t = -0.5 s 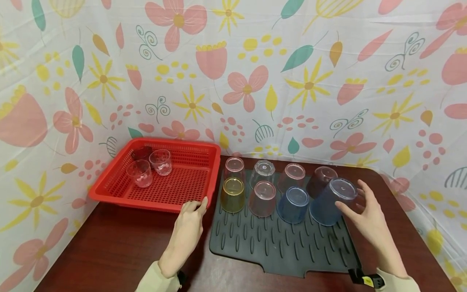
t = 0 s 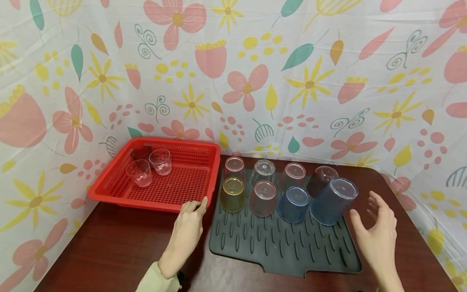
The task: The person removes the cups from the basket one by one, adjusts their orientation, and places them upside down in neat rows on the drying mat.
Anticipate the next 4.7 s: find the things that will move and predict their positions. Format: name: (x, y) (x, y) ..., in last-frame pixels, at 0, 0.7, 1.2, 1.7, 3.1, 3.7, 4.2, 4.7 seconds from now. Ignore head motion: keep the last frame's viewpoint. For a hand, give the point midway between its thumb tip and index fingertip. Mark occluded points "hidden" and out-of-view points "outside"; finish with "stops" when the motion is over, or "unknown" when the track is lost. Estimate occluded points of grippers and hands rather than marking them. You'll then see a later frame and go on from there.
left hand: (212, 204) (212, 204) (213, 205) (192, 186) (149, 162) (151, 171) stops
right hand: (368, 201) (311, 246) (304, 261) unknown

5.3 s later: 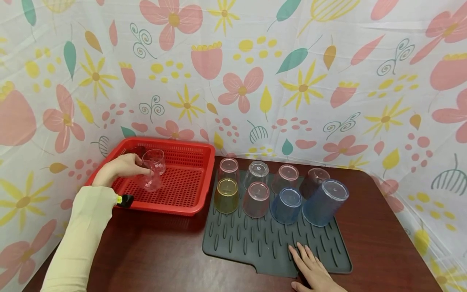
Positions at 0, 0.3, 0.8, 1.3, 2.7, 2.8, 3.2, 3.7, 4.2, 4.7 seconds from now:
small translucent pink cup: (149, 178) (151, 179) (154, 181) (159, 181) (168, 182) (169, 182) (172, 183) (180, 186) (184, 191) (193, 197)
left hand: (154, 174) (156, 172) (157, 173) (160, 173) (169, 175) (170, 175) (172, 176) (177, 180) (182, 185) (191, 193)

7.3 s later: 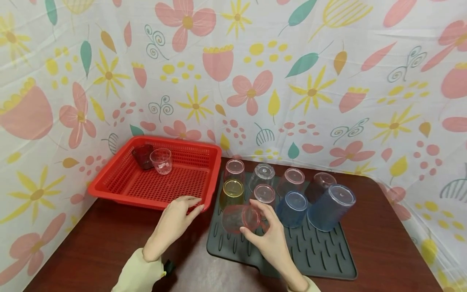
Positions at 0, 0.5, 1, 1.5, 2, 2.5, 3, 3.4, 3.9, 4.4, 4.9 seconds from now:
small translucent pink cup: (241, 219) (238, 222) (233, 226) (230, 227) stops
left hand: (210, 204) (212, 207) (212, 207) (212, 207) (213, 207) (212, 207) (212, 207) (212, 207) (212, 207) (209, 203) (192, 183)
right hand: (252, 214) (247, 214) (239, 219) (235, 220) (233, 219) (233, 219) (252, 226) (265, 243) (283, 256) (287, 267) (287, 267)

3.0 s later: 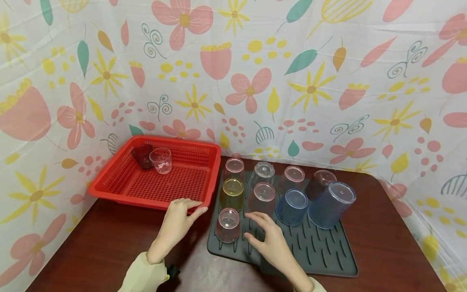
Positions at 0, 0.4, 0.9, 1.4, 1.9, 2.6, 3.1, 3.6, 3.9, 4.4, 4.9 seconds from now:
left hand: (212, 206) (212, 207) (212, 206) (209, 202) (191, 182) (175, 149) (170, 149) (173, 153) (173, 154) (172, 157) (174, 159)
right hand: (252, 225) (265, 242) (283, 254) (288, 265) stops

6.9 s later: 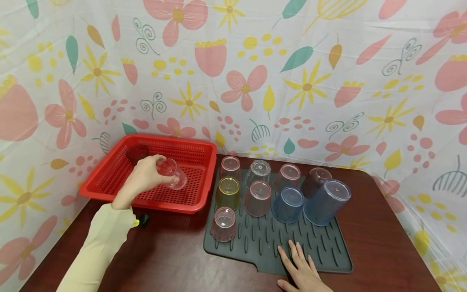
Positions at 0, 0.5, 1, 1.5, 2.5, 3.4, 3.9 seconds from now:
clear colorless cup: (171, 174) (176, 177) (182, 179) (187, 183) (198, 193) (213, 205) (227, 214)
left hand: (178, 169) (181, 171) (185, 174) (190, 178) (199, 188) (212, 201) (224, 210)

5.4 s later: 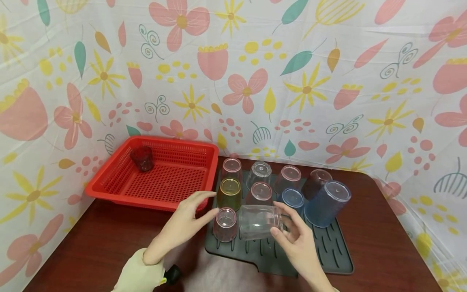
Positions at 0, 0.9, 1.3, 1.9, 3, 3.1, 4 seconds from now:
clear colorless cup: (260, 222) (266, 226) (263, 228) (260, 232) stops
left hand: (226, 203) (210, 205) (210, 205) (210, 205) (211, 203) (209, 201) (159, 145)
right hand: (281, 215) (278, 217) (273, 218) (267, 225) (293, 244) (296, 251) (301, 265)

